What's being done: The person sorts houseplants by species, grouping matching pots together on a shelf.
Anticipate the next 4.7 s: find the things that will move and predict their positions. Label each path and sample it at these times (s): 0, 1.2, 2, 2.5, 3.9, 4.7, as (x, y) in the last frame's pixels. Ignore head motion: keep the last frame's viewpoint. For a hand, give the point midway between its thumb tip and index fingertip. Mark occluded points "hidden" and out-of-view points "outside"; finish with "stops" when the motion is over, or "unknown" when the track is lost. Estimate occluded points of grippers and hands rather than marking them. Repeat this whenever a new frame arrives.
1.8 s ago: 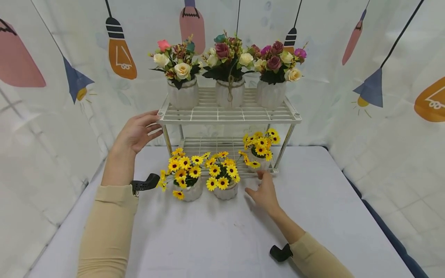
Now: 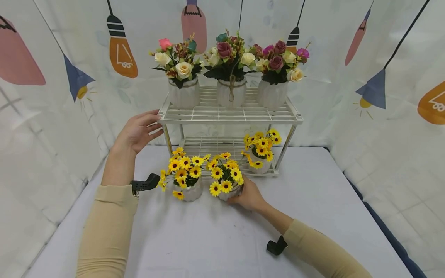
white pot of yellow sunflowers: (227, 181) (228, 153) stops
right hand: (222, 189) (222, 164) (223, 165) (213, 183) (184, 187) (187, 185)

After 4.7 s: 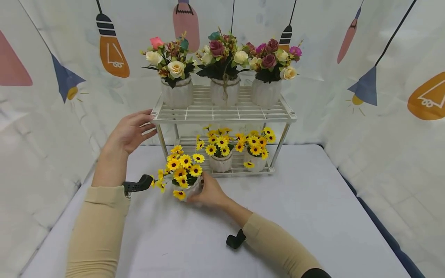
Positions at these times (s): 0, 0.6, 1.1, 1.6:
white pot of yellow sunflowers: (185, 175) (187, 158) (185, 152) (182, 153)
right hand: (182, 186) (182, 170) (181, 164) (181, 164)

